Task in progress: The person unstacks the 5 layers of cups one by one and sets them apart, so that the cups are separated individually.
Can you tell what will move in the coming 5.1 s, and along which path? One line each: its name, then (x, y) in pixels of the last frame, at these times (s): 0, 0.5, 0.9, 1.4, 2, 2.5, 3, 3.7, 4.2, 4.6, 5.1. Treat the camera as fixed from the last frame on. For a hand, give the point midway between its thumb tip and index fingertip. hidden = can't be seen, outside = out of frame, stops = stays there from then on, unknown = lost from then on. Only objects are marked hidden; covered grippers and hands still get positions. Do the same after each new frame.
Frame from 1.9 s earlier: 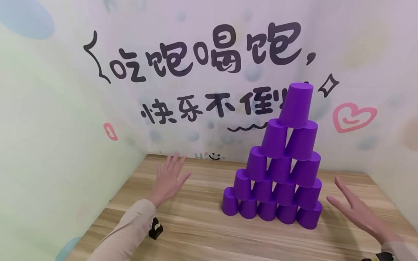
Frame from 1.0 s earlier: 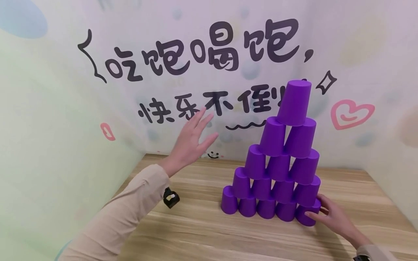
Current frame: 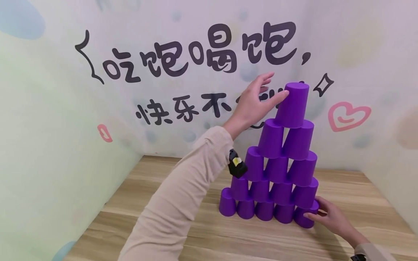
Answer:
purple cup: (293, 105) (293, 105) (293, 105) (284, 98) (218, 103) (173, 141) (153, 165) (152, 179) stops
left hand: (279, 82) (296, 88) (295, 97) (285, 89) (222, 95) (174, 135) (153, 161) (151, 176) (151, 175) (153, 156) (199, 140)

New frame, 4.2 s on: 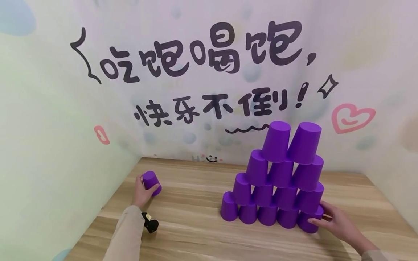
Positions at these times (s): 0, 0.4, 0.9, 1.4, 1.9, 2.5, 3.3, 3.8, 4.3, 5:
purple cup: (276, 141) (276, 141) (276, 141) (276, 141) (277, 141) (278, 141) (210, 134) (173, 169) (170, 180) (168, 183)
left hand: (150, 179) (152, 159) (201, 143) (260, 134) (279, 132) (278, 131) (206, 125) (172, 161) (168, 173) (165, 177)

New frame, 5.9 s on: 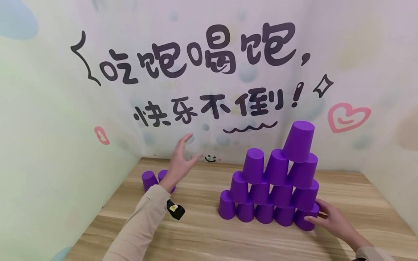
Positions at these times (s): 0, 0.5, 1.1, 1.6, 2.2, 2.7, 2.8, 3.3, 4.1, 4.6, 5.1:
purple cup: (298, 141) (298, 141) (298, 141) (298, 141) (247, 129) (199, 149) (194, 155) (184, 179) (182, 183) stops
left hand: (197, 144) (266, 133) (299, 127) (299, 133) (247, 122) (196, 143) (191, 150) (182, 174) (180, 179) (179, 178) (189, 158)

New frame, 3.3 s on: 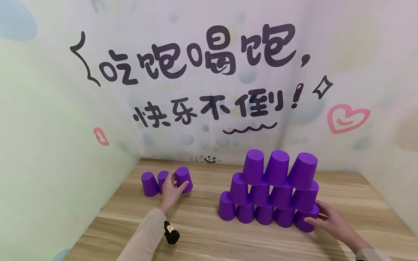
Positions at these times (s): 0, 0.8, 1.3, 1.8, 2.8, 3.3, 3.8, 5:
purple cup: (253, 167) (253, 167) (253, 167) (253, 167) (254, 166) (250, 162) (200, 155) (141, 199)
left hand: (182, 175) (180, 180) (178, 179) (189, 158) (254, 160) (249, 156) (198, 150) (138, 197)

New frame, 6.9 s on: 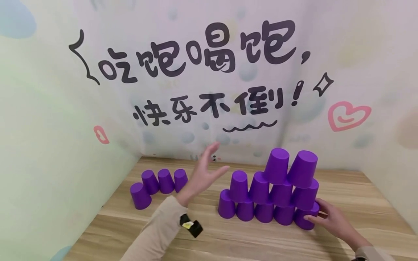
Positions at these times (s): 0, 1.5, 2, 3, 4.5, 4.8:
purple cup: (277, 166) (263, 153) (212, 151) (158, 194) stops
left hand: (223, 153) (265, 145) (213, 143) (158, 188) (170, 170) (214, 157)

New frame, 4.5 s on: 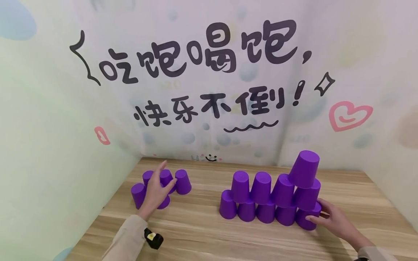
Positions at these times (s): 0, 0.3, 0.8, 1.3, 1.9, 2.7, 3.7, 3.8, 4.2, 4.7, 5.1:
purple cup: (304, 169) (304, 169) (304, 169) (304, 169) (305, 168) (244, 166) (179, 198) (179, 197) stops
left hand: (171, 170) (215, 157) (285, 155) (310, 159) (309, 160) (246, 160) (181, 192) (179, 192) (174, 190) (175, 182) (198, 162)

